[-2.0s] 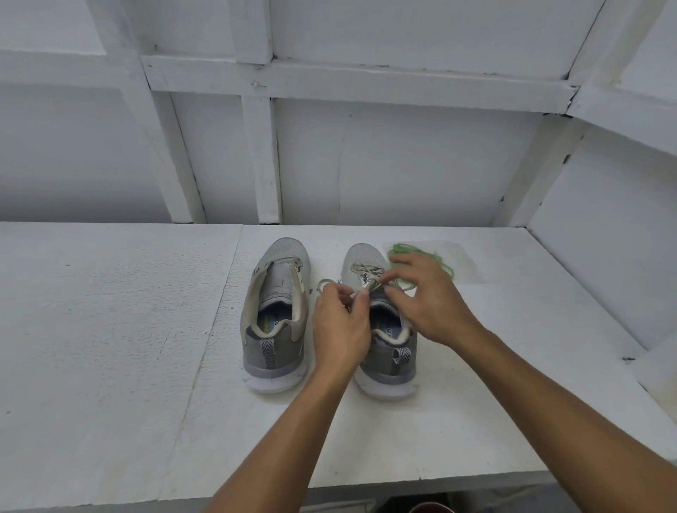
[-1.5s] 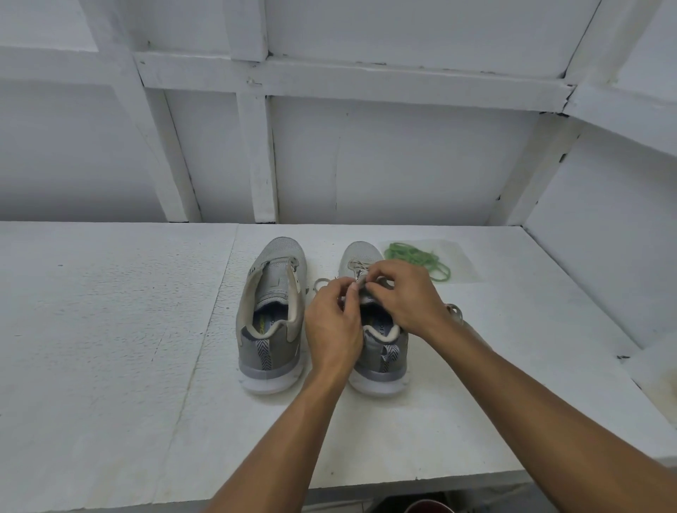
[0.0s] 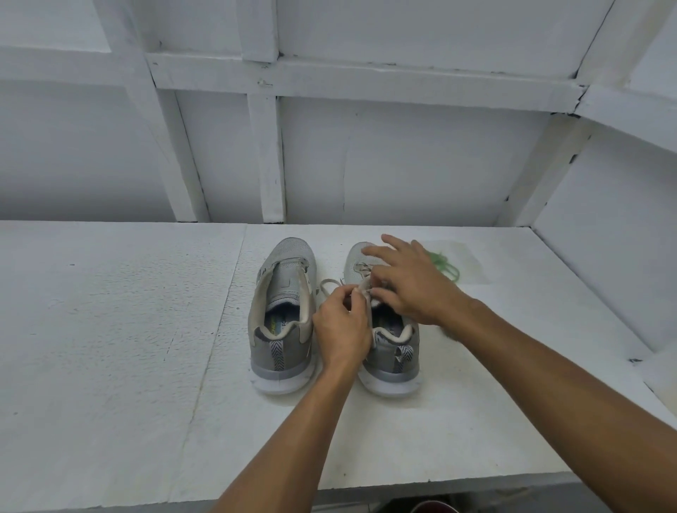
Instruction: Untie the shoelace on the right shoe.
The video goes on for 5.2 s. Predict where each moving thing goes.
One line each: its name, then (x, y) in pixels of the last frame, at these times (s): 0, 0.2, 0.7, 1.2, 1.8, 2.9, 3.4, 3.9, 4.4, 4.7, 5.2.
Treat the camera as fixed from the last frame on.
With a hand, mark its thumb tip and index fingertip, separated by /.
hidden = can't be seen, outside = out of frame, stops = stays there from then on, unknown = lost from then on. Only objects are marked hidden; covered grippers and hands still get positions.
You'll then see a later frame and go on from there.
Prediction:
beige shoelace: (365, 276) (376, 276) (379, 273) (365, 275) (395, 273) (394, 284) (387, 278) (388, 275) (371, 275) (384, 276) (373, 274)
left hand: (354, 286)/(361, 287) (354, 287)/(360, 285) (354, 285)/(360, 284) (353, 287)/(359, 287) (352, 287)/(358, 285) (386, 285)/(393, 281) (360, 262)/(351, 247) (376, 256)/(381, 258) (337, 250)/(346, 245) (372, 260)/(363, 263) (370, 274)/(361, 275)
right hand: (370, 290)/(377, 287) (415, 237)/(419, 238) (400, 251)/(404, 252) (373, 286)/(376, 287) (437, 221)/(434, 226) (404, 282)/(413, 304) (412, 283)/(416, 312) (414, 284)/(419, 313) (414, 284)/(417, 312) (413, 284)/(416, 311) (401, 282)/(410, 305)

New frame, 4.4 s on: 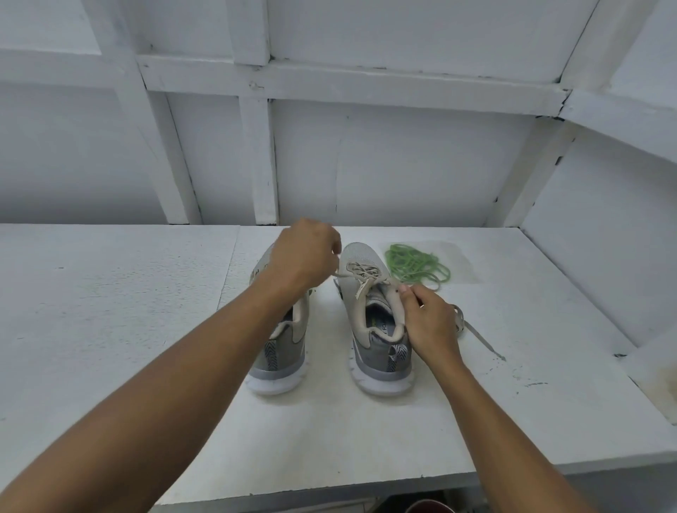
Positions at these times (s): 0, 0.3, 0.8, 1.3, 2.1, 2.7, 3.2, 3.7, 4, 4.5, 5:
beige shoelace: (363, 275) (376, 276) (365, 274) (358, 274) (368, 272) (369, 273) (366, 272) (391, 271) (381, 280) (381, 278) (388, 276)
left hand: (329, 250)/(338, 246) (363, 260)/(355, 263) (362, 274)/(353, 275) (352, 277)/(357, 277) (351, 279)/(357, 274) (350, 280)/(355, 274) (350, 279)/(356, 273) (349, 279)/(355, 273) (351, 279)/(355, 271) (367, 278)/(377, 266) (387, 277)/(378, 277)
right hand: (406, 283)/(409, 311) (405, 283)/(407, 310) (393, 281)/(402, 304) (364, 282)/(368, 279) (391, 256)/(393, 252) (390, 256)/(386, 239) (380, 265)/(381, 265) (422, 224)/(423, 226) (405, 257)/(421, 234) (390, 280)/(399, 300) (405, 283)/(410, 312)

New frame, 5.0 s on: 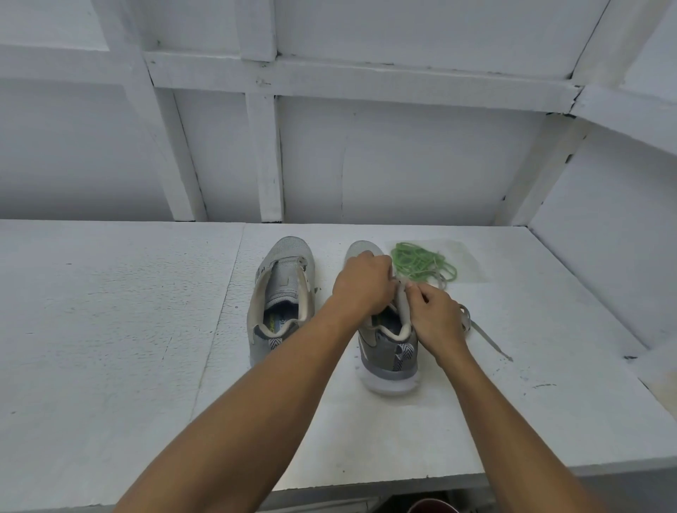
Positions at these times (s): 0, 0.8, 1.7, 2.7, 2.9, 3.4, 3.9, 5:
beige shoelace: (395, 275) (385, 273) (397, 274) (395, 275) (378, 270) (343, 269) (375, 274) (379, 270)
left hand: (394, 276)/(384, 275) (367, 249)/(358, 240) (398, 284)/(403, 259) (393, 264)/(391, 265) (374, 236)/(374, 239) (332, 174)/(334, 168) (347, 290)/(340, 292) (355, 276)/(361, 272)
right hand: (412, 282)/(416, 311) (412, 281)/(418, 312) (412, 280)/(415, 310) (412, 282)/(416, 311) (412, 280)/(416, 311) (412, 283)/(416, 312) (413, 283)/(416, 310) (402, 250)/(406, 248)

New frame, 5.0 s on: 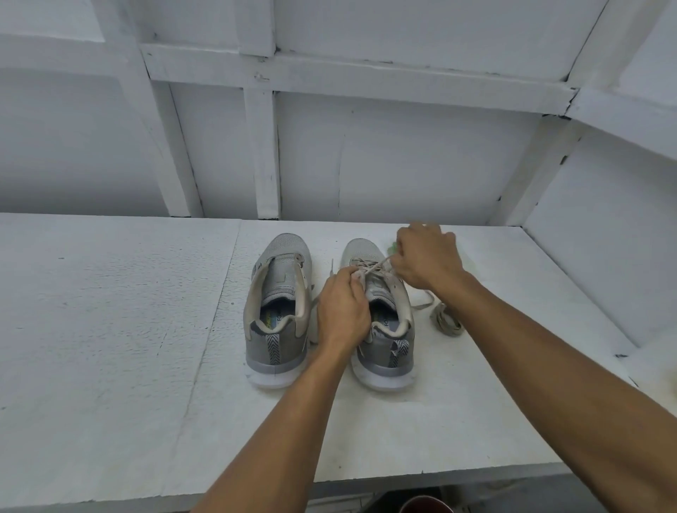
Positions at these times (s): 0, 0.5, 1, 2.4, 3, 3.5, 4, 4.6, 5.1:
beige shoelace: (377, 268) (372, 268) (383, 269) (366, 266) (385, 263) (403, 263) (382, 270) (381, 270) (387, 268)
left hand: (353, 273)/(358, 269) (350, 273)/(356, 269) (352, 273)/(356, 269) (354, 272)/(357, 274) (353, 273)/(357, 272) (353, 271)/(355, 268) (367, 268)/(376, 259) (358, 251)/(353, 251) (377, 259)/(368, 253)
right hand: (399, 248)/(403, 246) (386, 254)/(390, 256) (412, 230)/(412, 231) (371, 265)/(367, 252) (428, 222)/(420, 223) (460, 184)/(456, 191) (396, 261)/(405, 273) (410, 272)/(416, 303) (410, 274)/(416, 306)

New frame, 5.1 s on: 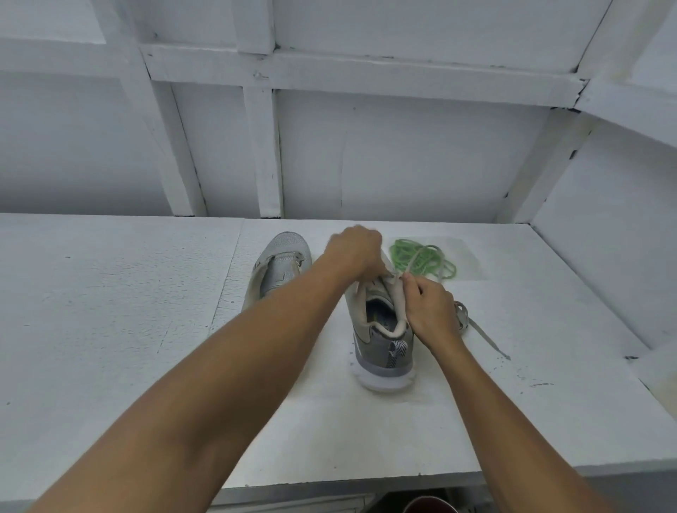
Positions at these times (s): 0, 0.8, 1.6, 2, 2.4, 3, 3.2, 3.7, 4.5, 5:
beige shoelace: (386, 267) (361, 263) (361, 269) (376, 269) (356, 265) (361, 264) (360, 267) (358, 266) (366, 263) (400, 264)
left hand: (376, 257)/(368, 251) (332, 191)/(330, 183) (338, 266)/(334, 260) (366, 264)/(363, 269) (345, 268)/(352, 265) stops
right hand: (409, 273)/(415, 305) (410, 273)/(414, 305) (409, 274)/(414, 305) (395, 268)/(397, 276) (364, 264)/(362, 263) (368, 264)/(366, 254) (371, 262)/(373, 262) (363, 265)/(365, 265) (379, 245)/(380, 247) (421, 223)/(430, 221)

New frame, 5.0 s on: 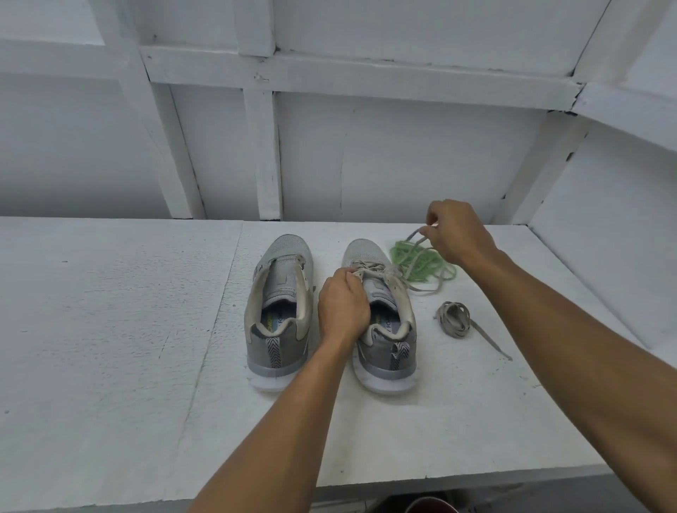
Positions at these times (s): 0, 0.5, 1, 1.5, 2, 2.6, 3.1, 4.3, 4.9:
beige shoelace: (402, 267) (383, 268) (393, 268) (398, 267) (392, 267) (378, 270) (365, 258) (345, 261) (366, 270)
left hand: (344, 272)/(354, 270) (365, 255)/(374, 259) (382, 273)/(375, 271) (392, 269)/(384, 265) (389, 272)/(379, 269) (377, 248)/(377, 236) (337, 208)/(341, 197) (321, 159)/(322, 158) (353, 259)/(350, 257)
right hand: (423, 225)/(431, 223) (379, 276)/(396, 294) (406, 276)/(407, 300) (407, 278)/(407, 300) (408, 278)/(406, 301) (407, 280)/(412, 299) (408, 279)/(410, 298) (408, 281)/(410, 298) (406, 280)/(408, 304)

